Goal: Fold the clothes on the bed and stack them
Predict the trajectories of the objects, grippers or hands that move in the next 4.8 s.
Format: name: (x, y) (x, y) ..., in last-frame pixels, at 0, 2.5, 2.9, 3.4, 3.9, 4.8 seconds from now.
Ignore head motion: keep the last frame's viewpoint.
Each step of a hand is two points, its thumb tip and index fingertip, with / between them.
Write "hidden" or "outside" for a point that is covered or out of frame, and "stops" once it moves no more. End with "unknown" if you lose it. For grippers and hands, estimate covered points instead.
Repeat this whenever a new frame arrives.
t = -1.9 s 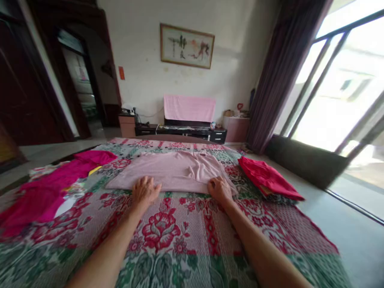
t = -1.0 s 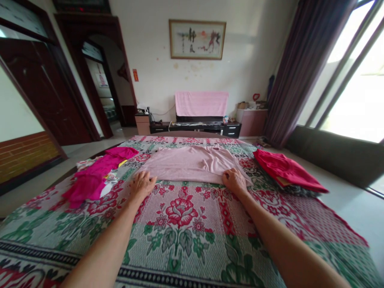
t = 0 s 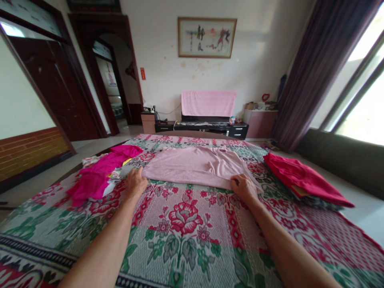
light pink T-shirt: (194, 167) (197, 176) stops
left hand: (142, 177)/(142, 168) (151, 173)/(151, 173) (188, 184)/(190, 180) (190, 185)/(191, 182) (190, 185)/(192, 182) (183, 183)/(184, 178)
right hand: (235, 181)/(231, 179) (258, 188)/(256, 192) (253, 193)/(250, 192) (215, 174)/(213, 176) (214, 172)/(213, 175) (209, 175)/(209, 172)

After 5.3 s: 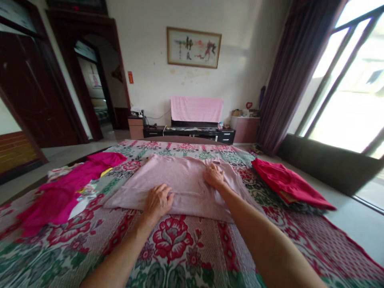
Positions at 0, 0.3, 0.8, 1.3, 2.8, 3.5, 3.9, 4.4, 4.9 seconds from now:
light pink T-shirt: (182, 186) (183, 186) (184, 188) (186, 190) (186, 196) (186, 193) stops
left hand: (172, 194)/(173, 191) (172, 194)/(173, 190) (172, 194)/(173, 190) (171, 193)/(173, 189) (163, 169)/(170, 163) (145, 172)/(149, 167) (147, 166)/(145, 154) (139, 165)/(138, 158) (134, 171)/(136, 166)
right hand: (205, 172)/(206, 170) (205, 170)/(205, 167) (211, 177)/(206, 175) (187, 176)/(184, 173) (183, 178)/(181, 179) (187, 176)/(183, 175) (187, 177)/(183, 178) (188, 175)/(184, 175) (185, 179)/(182, 178)

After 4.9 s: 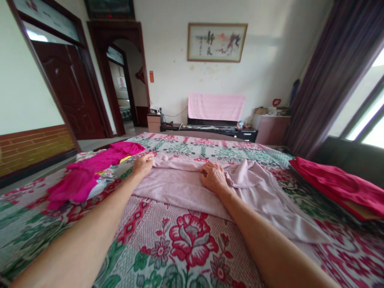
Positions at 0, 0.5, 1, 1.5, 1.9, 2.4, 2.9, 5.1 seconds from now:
left hand: (151, 162)/(153, 157) (150, 163)/(156, 162) (150, 154)/(155, 153) (153, 152)/(156, 150) (159, 161)/(161, 159) (153, 159)/(156, 157) (156, 164)/(159, 160) (156, 155)/(159, 148)
right hand: (204, 174)/(201, 173) (209, 171)/(206, 174) (214, 158)/(212, 161) (218, 157)/(214, 159) (216, 164)/(211, 162) (214, 168)/(209, 167) (216, 169)/(210, 168) (217, 165)/(213, 158)

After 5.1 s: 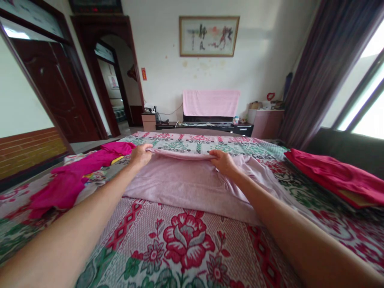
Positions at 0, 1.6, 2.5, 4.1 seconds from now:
right hand: (212, 161)/(208, 154) (200, 179)/(200, 184) (211, 167)/(206, 169) (255, 229)/(236, 208)

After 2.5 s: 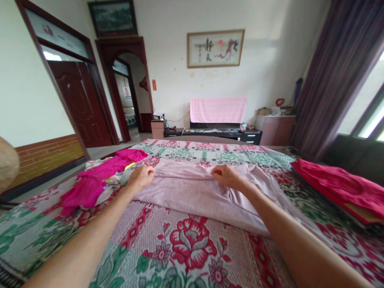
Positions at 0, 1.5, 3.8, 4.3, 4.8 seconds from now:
light pink T-shirt: (203, 190) (207, 190) (204, 207) (197, 202) (200, 203)
left hand: (150, 173)/(154, 172) (142, 199)/(155, 189) unknown
right hand: (215, 175)/(211, 177) (257, 238)/(239, 217) (224, 192)/(218, 186) (211, 168)/(207, 156) (216, 178)/(214, 174)

